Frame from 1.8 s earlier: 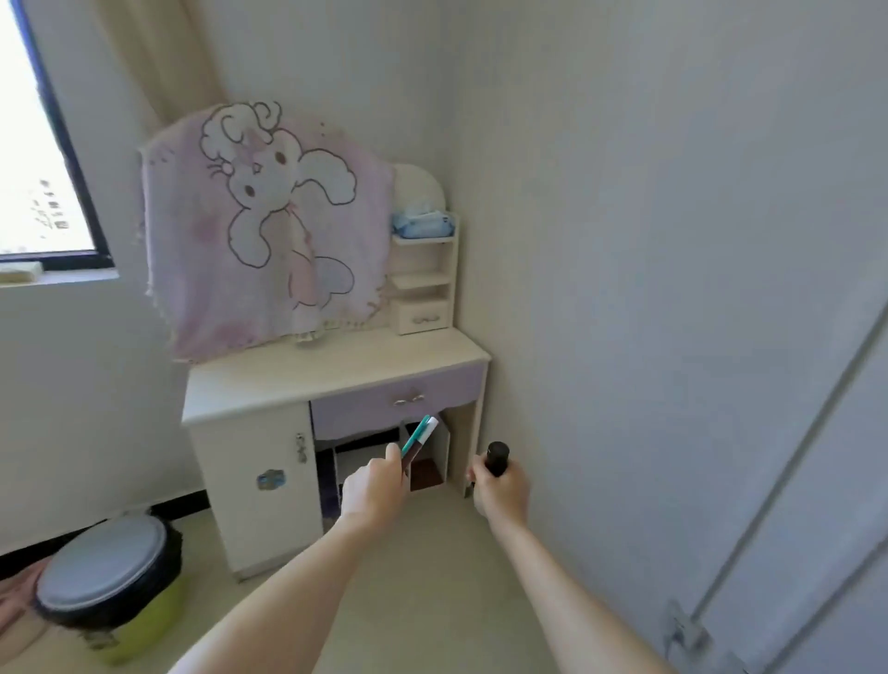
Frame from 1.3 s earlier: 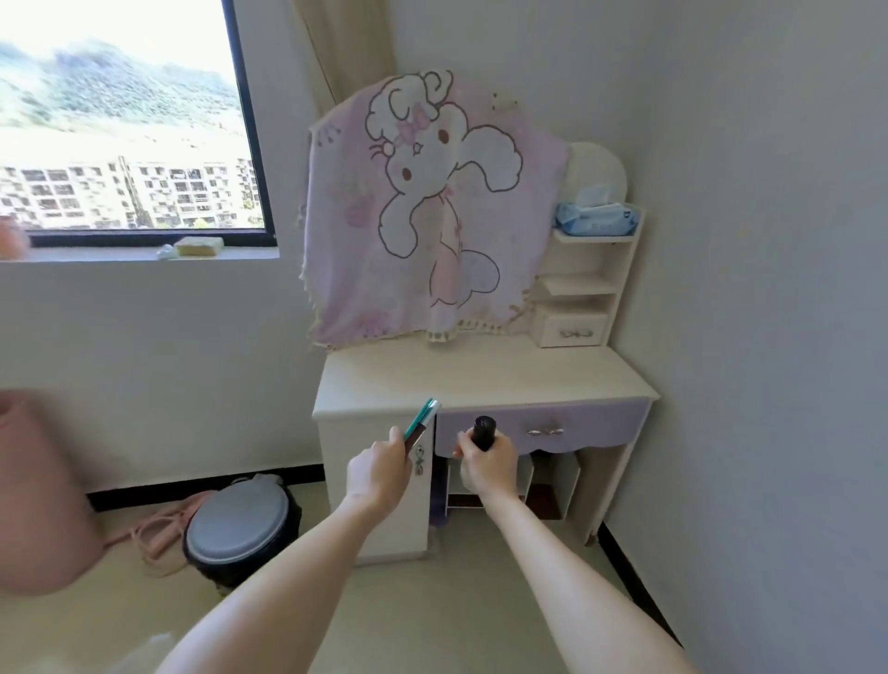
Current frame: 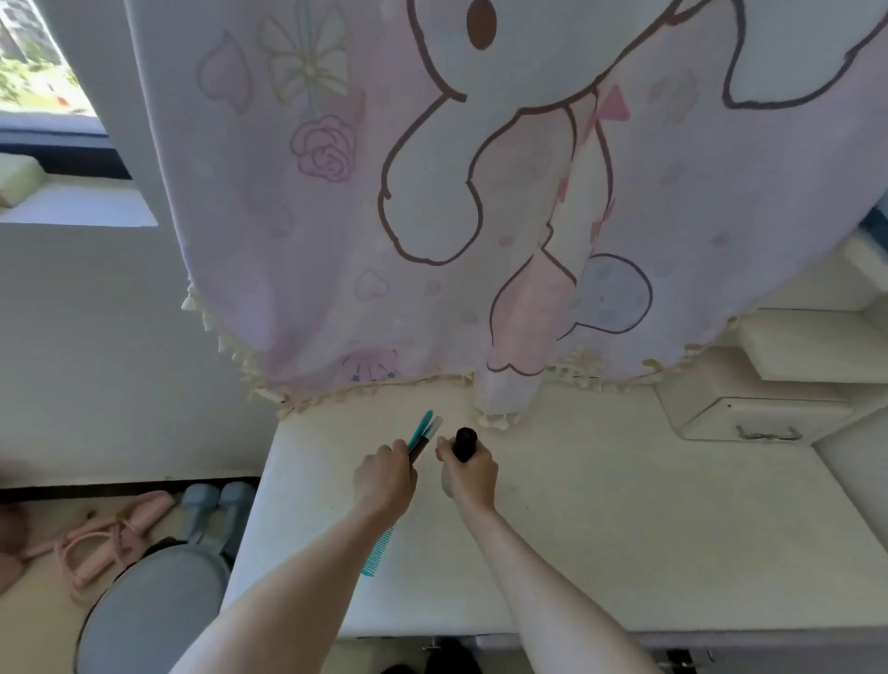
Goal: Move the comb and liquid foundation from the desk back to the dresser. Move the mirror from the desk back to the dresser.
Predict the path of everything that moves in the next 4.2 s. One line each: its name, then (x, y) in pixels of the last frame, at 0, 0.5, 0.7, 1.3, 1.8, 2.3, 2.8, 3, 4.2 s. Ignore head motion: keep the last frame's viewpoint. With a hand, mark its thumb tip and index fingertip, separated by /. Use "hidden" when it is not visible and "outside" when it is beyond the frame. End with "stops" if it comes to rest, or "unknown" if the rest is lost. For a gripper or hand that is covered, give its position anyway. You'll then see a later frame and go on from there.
teal comb: (395, 497) (401, 488) (404, 496) (401, 479) (411, 461) (405, 487) stops
dark red lip gloss with white cap: (420, 443) (417, 442) (414, 441) (411, 459) (427, 454) stops
foundation bottle with black cap: (462, 449) (457, 446) (455, 453) (427, 455) (446, 447) stops
left hand: (407, 458)/(399, 453) (407, 446)/(399, 446) (407, 452)/(397, 441) (400, 517)/(386, 479) (428, 532)/(412, 486) (419, 516)/(407, 477) (456, 473)/(479, 422) (540, 493)/(565, 439) unknown
right hand: (441, 442)/(446, 459) (431, 437)/(440, 444) (431, 463)/(441, 445) (412, 471)/(417, 451) (430, 465)/(437, 435) (467, 486)/(474, 440) (484, 476)/(513, 455) (567, 517)/(608, 497) unknown

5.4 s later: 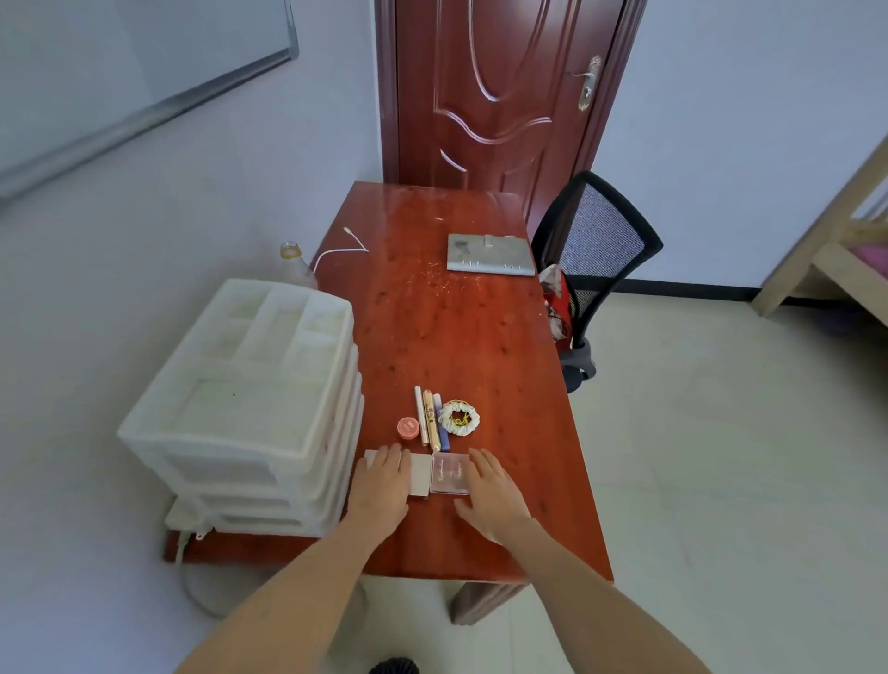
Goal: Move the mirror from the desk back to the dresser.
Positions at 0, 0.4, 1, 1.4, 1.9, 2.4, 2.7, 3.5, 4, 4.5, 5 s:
rectangular silver mirror: (408, 472) (407, 474) (423, 486) (405, 511) outside hidden hidden hidden hidden hidden hidden
clear pink makeup compact: (450, 472) (453, 475) (461, 480) (451, 497) outside hidden hidden hidden hidden hidden hidden
left hand: (408, 492)/(408, 440) (421, 493)/(421, 439) (437, 522)/(420, 470) (429, 547)/(395, 495) outside unknown
right hand: (456, 493)/(462, 448) (452, 492)/(461, 450) (456, 503)/(458, 452) (445, 523)/(447, 481) outside unknown

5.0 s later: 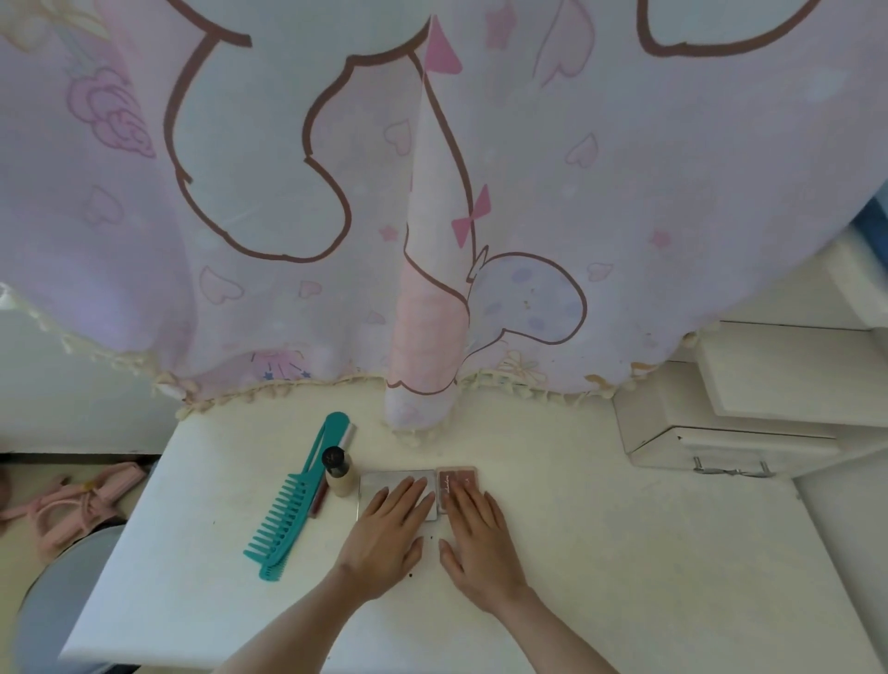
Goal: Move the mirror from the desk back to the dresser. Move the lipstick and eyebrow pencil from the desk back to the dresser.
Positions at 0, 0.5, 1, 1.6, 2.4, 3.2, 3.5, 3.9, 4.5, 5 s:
left hand: (423, 543)/(428, 508) (447, 533)/(455, 489) (642, 620)/(675, 580) unknown
right hand: (441, 548)/(447, 500) (499, 537)/(500, 496) (684, 661)/(713, 638) unknown

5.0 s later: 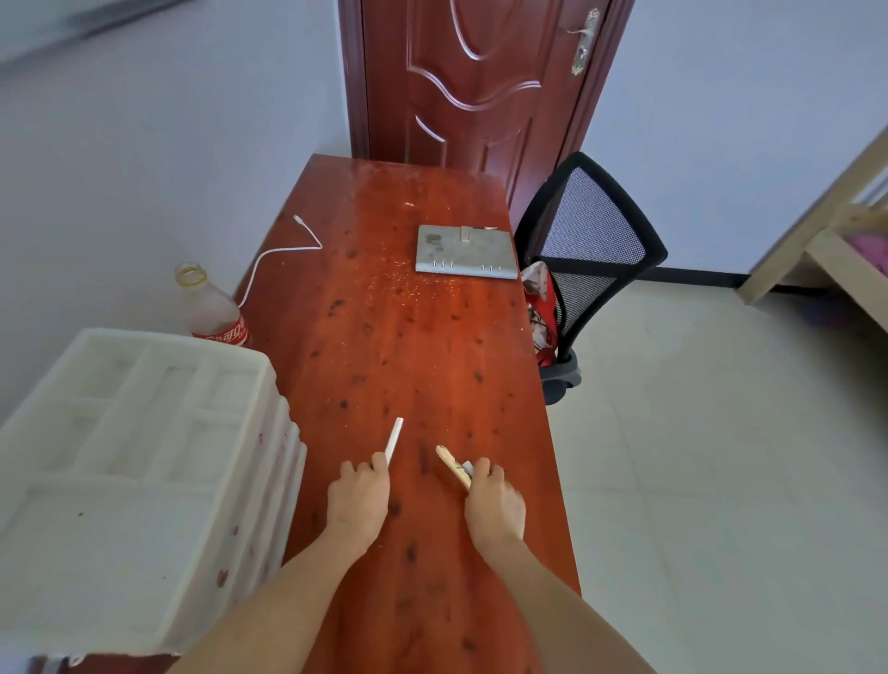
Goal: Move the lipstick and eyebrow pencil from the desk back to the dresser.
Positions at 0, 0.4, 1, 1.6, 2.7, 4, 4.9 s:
slim silver-white eyebrow pencil: (393, 443) (396, 423) (248, 632) hidden hidden hidden hidden
gold cosmetic tube: (454, 467) (443, 439) (359, 624) hidden hidden hidden hidden
blue cosmetic pen: (468, 468) (452, 433) hidden hidden hidden hidden hidden
left hand: (379, 473)/(380, 457) (387, 458)/(375, 441) outside unknown
right hand: (464, 482)/(474, 485) (459, 438)/(458, 429) (371, 591)/(367, 568) unknown

